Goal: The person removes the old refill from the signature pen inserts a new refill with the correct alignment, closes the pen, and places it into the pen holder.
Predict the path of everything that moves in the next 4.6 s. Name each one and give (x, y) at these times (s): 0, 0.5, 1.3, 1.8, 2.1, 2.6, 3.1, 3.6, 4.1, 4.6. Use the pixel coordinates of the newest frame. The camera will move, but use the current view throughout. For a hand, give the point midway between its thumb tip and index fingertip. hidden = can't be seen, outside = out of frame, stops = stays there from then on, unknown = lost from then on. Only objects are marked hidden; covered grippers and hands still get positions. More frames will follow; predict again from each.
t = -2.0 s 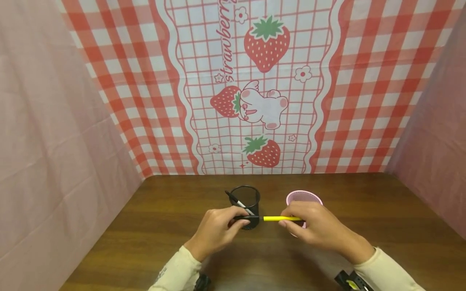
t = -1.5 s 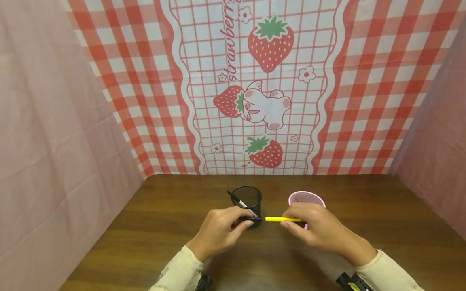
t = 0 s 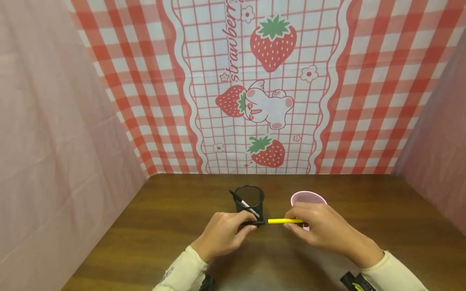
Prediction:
black pen grip section: (251, 223) (250, 221) (251, 217) (248, 215) (248, 214) (248, 214) (245, 211) stops
thin pen refill: hidden hidden (266, 217) (265, 215) (265, 214) (265, 214) (262, 212) (264, 212) (262, 210) (261, 209)
left hand: (260, 222) (257, 221) (256, 217) (253, 215) (252, 214) (252, 212) (250, 211) stops
right hand: (289, 224) (288, 224) (292, 222) (292, 220) (294, 221) (297, 220) (297, 220) (298, 221) (297, 225) (288, 232)

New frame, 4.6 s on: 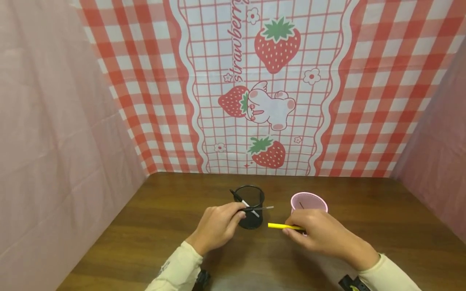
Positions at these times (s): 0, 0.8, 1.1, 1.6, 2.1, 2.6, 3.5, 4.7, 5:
yellow pen barrel with black end: (287, 227) (285, 235) (284, 239) (286, 244) (287, 248) (288, 248) (285, 255) stops
thin pen refill: (262, 209) (264, 211) (264, 212) (265, 214) (266, 215) stops
left hand: (250, 211) (253, 213) (253, 213) (254, 215) stops
right hand: (289, 232) (287, 240) (289, 244) (293, 248) (295, 252) (294, 255) (291, 250) (285, 234) (284, 230)

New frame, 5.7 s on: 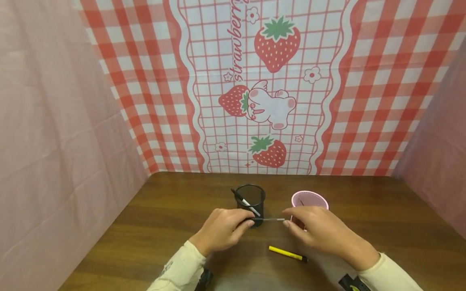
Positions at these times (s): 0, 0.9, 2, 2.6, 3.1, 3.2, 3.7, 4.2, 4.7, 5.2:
black pen grip section: (253, 219) (254, 221) (252, 225) stops
thin pen refill: (269, 219) (270, 222) (270, 227) (270, 229) stops
left hand: (258, 219) (261, 222) (267, 227) (268, 228) (269, 230) stops
right hand: (286, 219) (285, 224) (283, 233) stops

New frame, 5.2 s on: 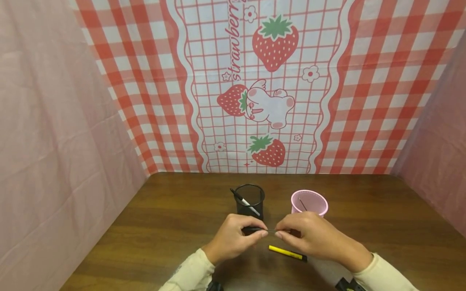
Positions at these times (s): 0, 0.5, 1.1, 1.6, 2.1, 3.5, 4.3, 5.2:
black pen grip section: (252, 229) (251, 229) (250, 227) (251, 228) (250, 228) (245, 223) stops
thin pen refill: (271, 230) (271, 229) (272, 227) (273, 230) (272, 229) (274, 225) (278, 226) (279, 225)
left hand: (271, 231) (271, 231) (269, 228) (269, 230) (269, 229) (263, 225) stops
right hand: (279, 233) (281, 233) (283, 231) (284, 230) (282, 231) (286, 229) (291, 230) (292, 230)

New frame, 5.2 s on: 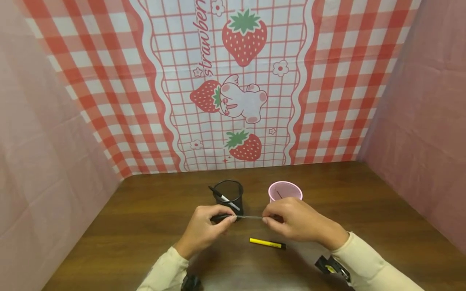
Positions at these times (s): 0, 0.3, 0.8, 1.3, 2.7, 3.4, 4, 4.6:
thin pen refill: (256, 217) (257, 217) (258, 217) (258, 218) (248, 234) (247, 242) (249, 247) (248, 250)
right hand: (269, 221) (269, 220) (271, 221) (271, 222) (265, 237) (264, 243) (264, 246) (263, 248)

